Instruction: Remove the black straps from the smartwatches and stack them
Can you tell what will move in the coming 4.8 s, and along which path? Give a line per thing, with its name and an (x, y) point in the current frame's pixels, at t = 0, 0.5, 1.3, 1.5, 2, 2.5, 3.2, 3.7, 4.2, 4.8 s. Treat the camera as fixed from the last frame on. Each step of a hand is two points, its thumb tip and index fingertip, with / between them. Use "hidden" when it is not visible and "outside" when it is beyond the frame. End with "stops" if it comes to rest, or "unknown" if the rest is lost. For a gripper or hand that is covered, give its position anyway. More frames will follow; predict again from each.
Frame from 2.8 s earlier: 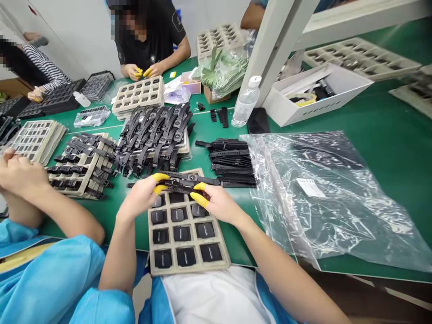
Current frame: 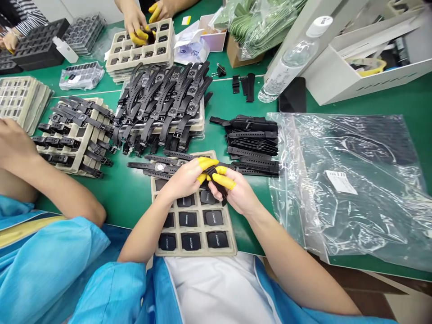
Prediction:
black square smartwatch: (207, 171) (209, 171) (213, 168) (211, 169) (202, 161) (207, 160) (209, 167) (209, 170) (212, 159) (165, 181)
pair of black watch straps: (219, 186) (224, 182) (226, 178) (226, 179) (227, 170) (205, 180) (213, 186) (214, 189) (228, 164) (148, 179)
left hand: (203, 172)/(217, 164) (203, 173)/(219, 163) (208, 174)/(221, 160) (208, 175)/(218, 164) (205, 165)/(203, 160) (197, 154)/(196, 147) (204, 171)/(220, 159) (208, 177)/(218, 166) (195, 167)/(203, 152) (138, 181)/(148, 177)
right hand: (211, 174)/(212, 178) (212, 175)/(212, 179) (217, 170)/(218, 173) (213, 170)/(216, 175) (216, 166)/(213, 177) (209, 170)/(212, 175) (213, 169)/(214, 175) (211, 171)/(214, 176) (209, 174)/(208, 174) (240, 152)/(235, 147)

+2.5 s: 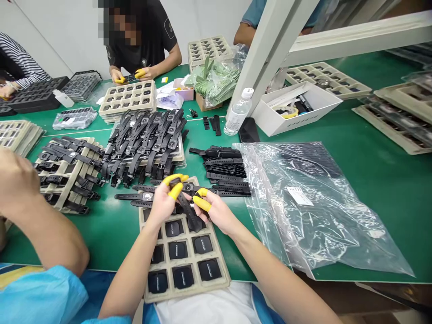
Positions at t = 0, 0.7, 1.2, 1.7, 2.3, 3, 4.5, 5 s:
black square smartwatch: (189, 188) (192, 194) (192, 197) (189, 186) (149, 212) stops
pair of black watch straps: (187, 207) (196, 211) (197, 213) (198, 189) (129, 212) stops
pair of black watch straps: hidden hidden hidden hidden hidden (223, 177) (203, 196) (195, 194)
left hand: (180, 183)/(179, 176) (188, 198)/(200, 186) (193, 204)/(200, 192) (179, 195)/(185, 181) (127, 213)/(136, 208) (129, 212)/(135, 209) (191, 189)/(189, 188) (190, 196)/(191, 191)
right hand: (191, 197)/(195, 201) (195, 196)/(197, 201) (193, 197)/(197, 202) (192, 201)/(192, 200) (217, 179)/(213, 175) (221, 176)/(221, 173) (200, 198)/(201, 188) (204, 195)/(199, 197)

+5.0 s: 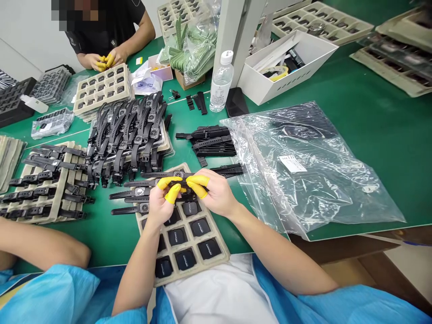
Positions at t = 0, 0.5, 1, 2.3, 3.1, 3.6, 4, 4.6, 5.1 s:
black square smartwatch: (191, 208) (191, 208) (191, 208) (192, 207) (177, 175) (182, 179) stops
pair of black watch straps: (182, 184) (186, 183) (190, 182) (207, 180) (198, 188) (195, 190) (195, 194) (197, 194) (197, 191)
left hand: (177, 186)/(179, 181) (177, 189)/(179, 181) (178, 188)/(179, 181) (188, 214)/(191, 216) (178, 176)/(180, 166) (180, 183)/(188, 171) stops
right hand: (190, 183)/(187, 186) (201, 168)/(199, 174) (220, 152)/(226, 161) (203, 162)/(203, 178) (190, 178)/(194, 183) (186, 182)/(192, 187) (186, 185)/(190, 190) (186, 184)/(190, 190) (188, 182)/(190, 187)

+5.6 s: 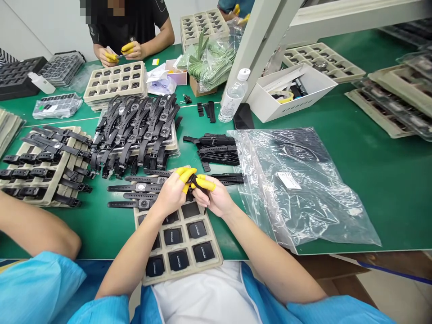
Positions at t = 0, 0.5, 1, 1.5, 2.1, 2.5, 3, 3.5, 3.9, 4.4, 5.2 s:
black square smartwatch: (191, 180) (191, 183) (181, 180) (184, 177) (189, 182) (191, 181) (192, 184) (177, 182) (187, 204) (190, 210) (190, 210)
pair of black watch straps: (202, 190) (203, 192) (206, 197) (184, 195) (193, 200) (194, 200) (195, 200) (192, 185) (204, 206) (211, 212) (211, 212)
left hand: (185, 183)/(197, 170) (188, 186)/(197, 176) (189, 180)/(186, 177) (173, 168)/(171, 162) (182, 186)/(197, 173) (185, 186)/(197, 172) (188, 188)/(199, 176) (164, 183)/(170, 171) (168, 202)/(172, 201) (163, 211)/(165, 210) (163, 210)/(164, 207)
right hand: (196, 179)/(198, 186) (194, 179)/(196, 188) (193, 179)/(194, 188) (192, 182)/(195, 184) (190, 185)/(194, 189) (193, 183)/(197, 186) (191, 184)/(196, 189) (192, 191)/(192, 193) (213, 207)/(215, 211) (213, 168)/(213, 167) (233, 155)/(229, 156)

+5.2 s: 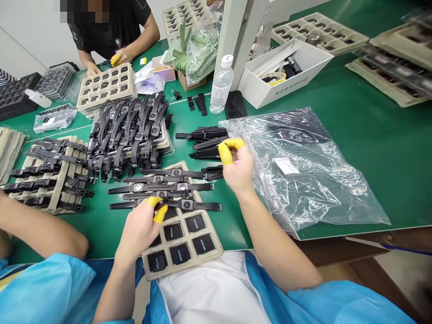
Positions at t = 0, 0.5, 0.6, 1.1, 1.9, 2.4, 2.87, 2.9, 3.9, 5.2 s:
black square smartwatch: (165, 211) (179, 179) (179, 180) (180, 179) (179, 183) (170, 180) (171, 175) (172, 175) (181, 180) (169, 185)
pair of black watch straps: (231, 149) (192, 191) (192, 191) (192, 189) (192, 191) (194, 194) (171, 193) (175, 194) (184, 196) (183, 186)
left hand: (159, 209)/(161, 205) (175, 183)/(188, 169) (174, 184)/(188, 172) (177, 184)/(187, 170) (179, 189)/(186, 175) (177, 181)/(175, 176) (157, 168)/(156, 162) (163, 171)/(163, 164) (177, 187)/(187, 172) (154, 188)/(157, 174)
right hand: (220, 147)/(218, 149) (181, 186)/(183, 190) (181, 184)/(184, 189) (184, 180)/(187, 183) (179, 183)/(184, 187) (181, 179)/(183, 186) (178, 183)/(184, 183) (178, 183)/(183, 184) (181, 182)/(186, 184) (184, 187)/(184, 187)

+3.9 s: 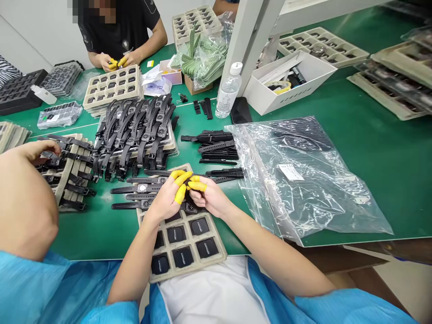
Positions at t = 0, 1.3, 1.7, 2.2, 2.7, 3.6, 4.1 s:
black square smartwatch: (188, 182) (176, 186) (172, 219) stops
black square smartwatch: hidden (151, 223) (151, 223) (151, 223) (152, 222) (185, 180) (185, 183)
pair of black watch straps: (190, 198) (189, 187) (187, 217) (191, 217) stops
pair of black watch straps: hidden hidden hidden (212, 159) (216, 156) (198, 192) (201, 197)
left hand: (184, 188)/(193, 174) (159, 189)/(163, 174) (152, 216)/(158, 215) (141, 225)/(144, 226) (140, 227)/(143, 227) (180, 186)/(195, 172) (179, 187)/(195, 174)
right hand: (188, 183)/(192, 186) (190, 189)/(189, 189) (194, 216)/(192, 216) (212, 166)/(207, 160) (213, 159)/(211, 156) (186, 186)/(190, 190) (188, 189)/(190, 192)

